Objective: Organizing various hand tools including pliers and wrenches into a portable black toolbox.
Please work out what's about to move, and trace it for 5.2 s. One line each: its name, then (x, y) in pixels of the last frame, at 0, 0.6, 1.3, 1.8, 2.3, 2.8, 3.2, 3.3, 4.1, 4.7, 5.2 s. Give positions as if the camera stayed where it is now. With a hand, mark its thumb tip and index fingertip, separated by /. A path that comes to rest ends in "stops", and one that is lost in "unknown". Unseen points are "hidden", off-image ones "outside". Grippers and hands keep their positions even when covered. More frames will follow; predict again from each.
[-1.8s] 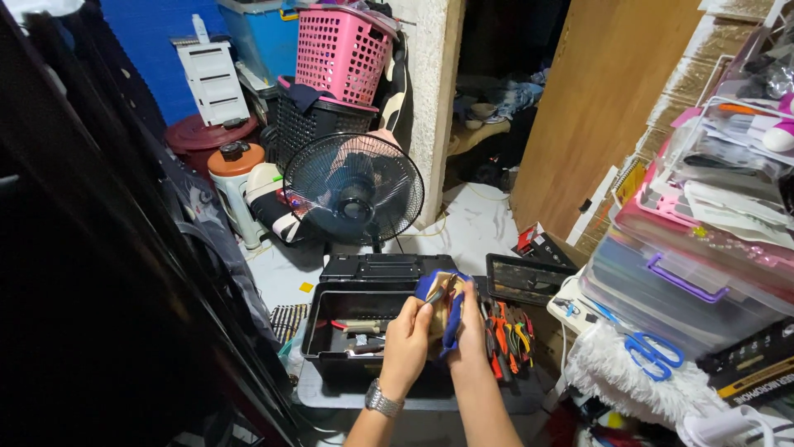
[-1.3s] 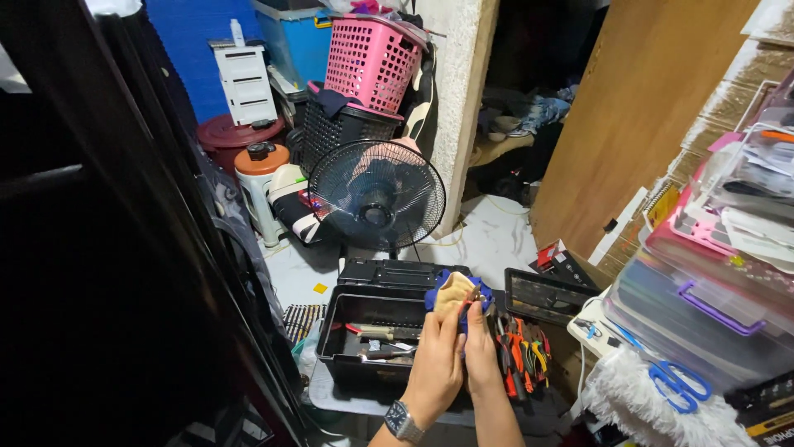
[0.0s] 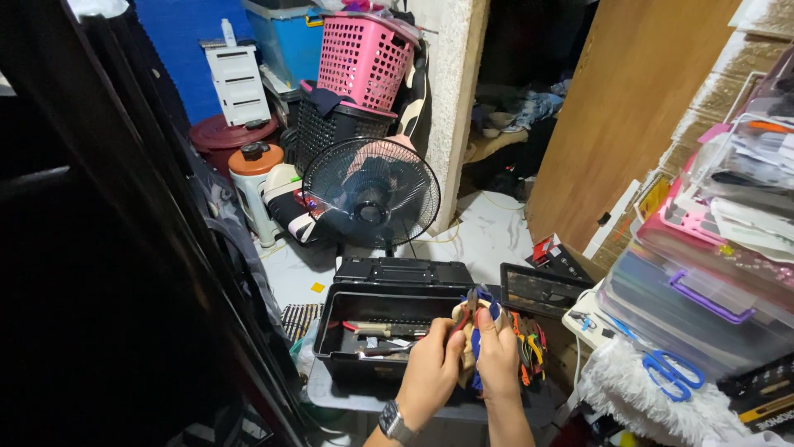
blue and beige cloth: (475, 333) (467, 320) (474, 336) (477, 346) (470, 346) (481, 316) (478, 317) (475, 321) (462, 329) (471, 312) (468, 330)
small red-handled cutting pliers: (466, 315) (458, 310) (468, 311) (471, 313) (469, 314) (444, 291) (470, 293) (475, 298) (457, 304) (457, 297) (450, 304)
left hand: (459, 332)/(453, 326) (456, 330)/(450, 338) (457, 327)/(456, 331) (455, 327)/(456, 328) (455, 328)/(450, 332) (433, 305)/(434, 302) (451, 321)/(451, 307) (446, 312)/(441, 298) (442, 314)/(437, 324) (460, 329)/(458, 313) (456, 309)/(441, 283)
right hand: (485, 309)/(469, 306) (482, 311)/(464, 300) (490, 313)/(471, 308) (493, 311)/(476, 305) (489, 310)/(471, 308) (511, 301)/(505, 290) (495, 297)/(484, 286) (500, 297)/(484, 288) (487, 299)/(467, 296) (475, 303)/(472, 292) (474, 300)/(462, 296)

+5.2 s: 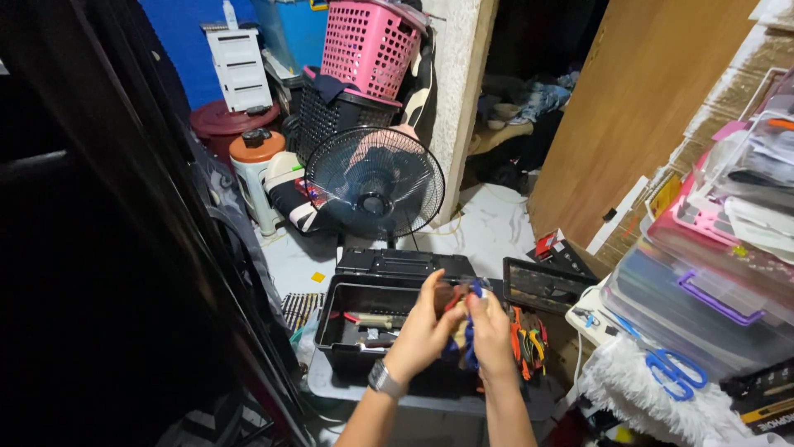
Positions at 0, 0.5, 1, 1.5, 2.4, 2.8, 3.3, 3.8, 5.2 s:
blue and beige cloth: (468, 325) (476, 305) (467, 310) (465, 310) (492, 313) (488, 306) (520, 312) (523, 298) (508, 318)
small red-handled cutting pliers: (452, 299) (425, 308) (447, 330) (435, 331) (439, 330) (439, 330) (439, 330) (439, 330) hidden
hook-jaw wrench with red and black handle: hidden hidden (495, 329) (495, 329) (495, 329) (489, 320) (507, 323) (498, 313) (467, 315)
left hand: (457, 304)/(443, 278) (418, 299)/(415, 301) (453, 323)/(445, 324) (426, 329)/(420, 324) (418, 329)/(405, 337) (412, 328)/(403, 337) (412, 327)/(406, 335) (426, 307)/(440, 313) (455, 348)/(455, 340)
right hand: (475, 295)/(463, 291) (483, 299)/(491, 297) (469, 313)/(479, 310) (465, 316)/(475, 309) (486, 306)/(497, 305) (483, 306)/(495, 304) (515, 288)/(519, 288) (527, 274)/(522, 274) (513, 282)/(501, 272)

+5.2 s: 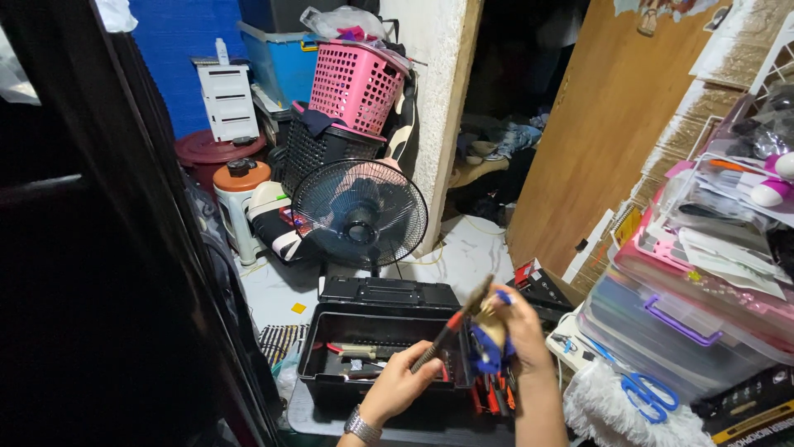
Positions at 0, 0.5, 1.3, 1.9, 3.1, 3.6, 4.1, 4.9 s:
blue and beige cloth: (491, 335) (516, 311) (485, 297) (461, 330) (475, 339) (480, 341) (501, 283) (439, 300)
hook-jaw wrench with red and black handle: (452, 327) (449, 324) (452, 336) (432, 317) (436, 337) (435, 316) (443, 310) (446, 282)
left hand: (442, 365)/(441, 358) (428, 354)/(447, 374) (434, 370)/(440, 382) (419, 352)/(436, 367) (425, 366)/(438, 371) (427, 348)/(437, 356) (427, 341)/(419, 354) (437, 321)/(428, 315)
right hand: (495, 300)/(483, 292) (540, 285)/(532, 273) (483, 281)/(484, 264) (467, 312)/(472, 266) (474, 320)/(466, 284) (486, 308)/(477, 292) (512, 267)/(507, 242) (446, 284)/(441, 281)

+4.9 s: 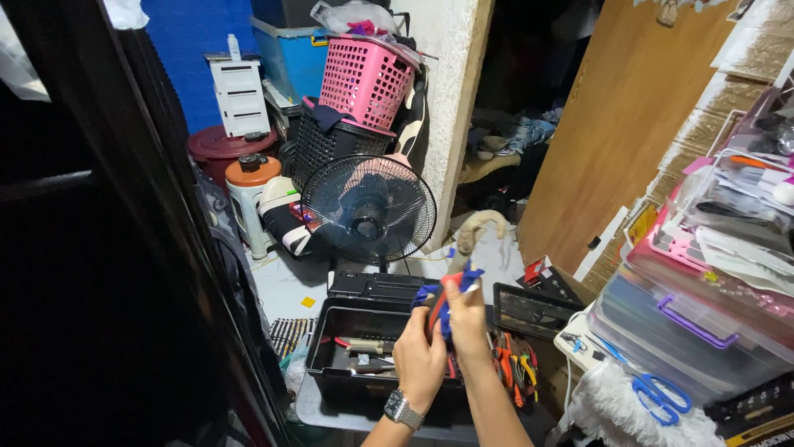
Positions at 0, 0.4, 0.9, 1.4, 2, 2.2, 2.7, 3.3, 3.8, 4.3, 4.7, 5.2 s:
blue and beige cloth: (444, 298) (457, 290) (463, 314) (446, 299) (439, 328) (436, 311) (443, 333) (442, 313) (474, 343) (454, 360) (503, 313) (471, 314)
hook-jaw wrench with red and black handle: (452, 281) (439, 271) (468, 289) (445, 275) (419, 281) (416, 283) (438, 304) (403, 274) (438, 283) (461, 329) (479, 305) (443, 311)
left hand: (442, 319)/(433, 313) (432, 307)/(426, 303) (440, 256)/(418, 241) (436, 235)/(432, 226) (394, 235)/(395, 226) (384, 244)/(383, 233) (419, 254)/(430, 239) (363, 232)/(362, 231) (430, 270)/(428, 257) (443, 298)/(459, 279) (436, 328)/(427, 265) (416, 312)/(413, 293)
right hand: (452, 282)/(447, 279) (481, 270)/(448, 264) (464, 276)/(458, 279) (448, 306)/(463, 280) (424, 336)/(438, 318) (437, 330)/(442, 300) (431, 317)/(429, 292) (451, 330)/(451, 305) (424, 314)/(443, 297) (449, 360)/(447, 346) (501, 319)/(508, 306) (482, 320)/(478, 305)

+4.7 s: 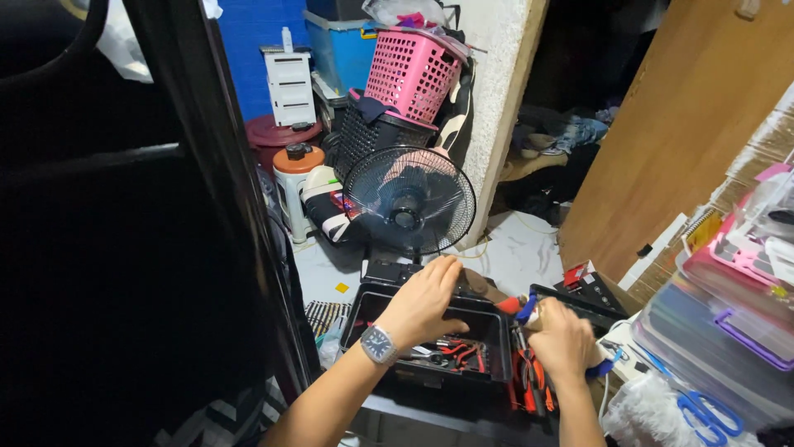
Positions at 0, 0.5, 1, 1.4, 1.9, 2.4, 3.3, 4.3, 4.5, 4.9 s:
blue and beige cloth: (533, 315) (500, 314) (528, 336) (533, 324) (491, 321) (481, 319) (477, 338) (542, 340) (535, 351) (541, 352)
hook-jaw wrench with red and black handle: (509, 305) (468, 310) (479, 315) (483, 309) (455, 304) (403, 279) (417, 323) stops
left hand: (465, 325)/(459, 261) (444, 308)/(442, 289) (454, 299)/(462, 286) (446, 294)/(454, 267) (418, 283)/(432, 262) (387, 291)/(378, 282) (393, 329)/(393, 318) (426, 331)/(416, 340) (423, 334)/(413, 341) (420, 336)/(415, 342)
right hand: (531, 321)/(539, 308) (512, 320)/(508, 305) (459, 316)/(466, 302) (472, 304)/(474, 293) (477, 335)/(491, 316) (486, 326)/(489, 309) (482, 345)/(482, 330) (534, 347)/(553, 331) (528, 363)/(546, 346) (540, 357)/(553, 347)

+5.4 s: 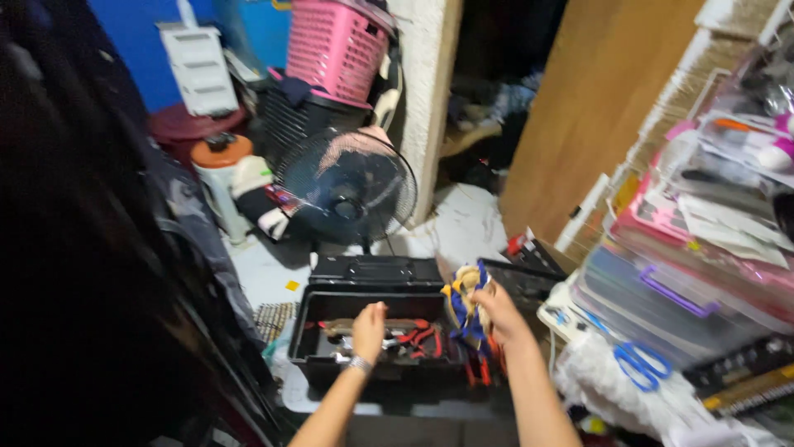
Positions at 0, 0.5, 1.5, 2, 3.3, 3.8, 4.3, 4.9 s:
blue and beige cloth: (469, 304) (459, 313) (440, 324) (436, 316) (436, 313) (456, 324) stops
yellow and black long-nose pliers: (459, 296) (411, 293) (431, 298) (426, 294) (437, 278) (448, 293) (445, 293) (452, 294)
left hand: (381, 303)/(382, 307) (407, 299)/(402, 293) (423, 307)/(421, 296) (418, 303)/(417, 294) (430, 319)/(426, 312) (440, 314)/(435, 312) (431, 312)/(433, 306) (440, 318)/(440, 310)
right hand: (470, 295)/(464, 277) (481, 290)/(457, 286) (454, 303)/(439, 306) (441, 306)/(437, 294) (444, 296)/(441, 284) (475, 292)/(461, 294) (474, 297)/(460, 289) (478, 296)/(463, 296)

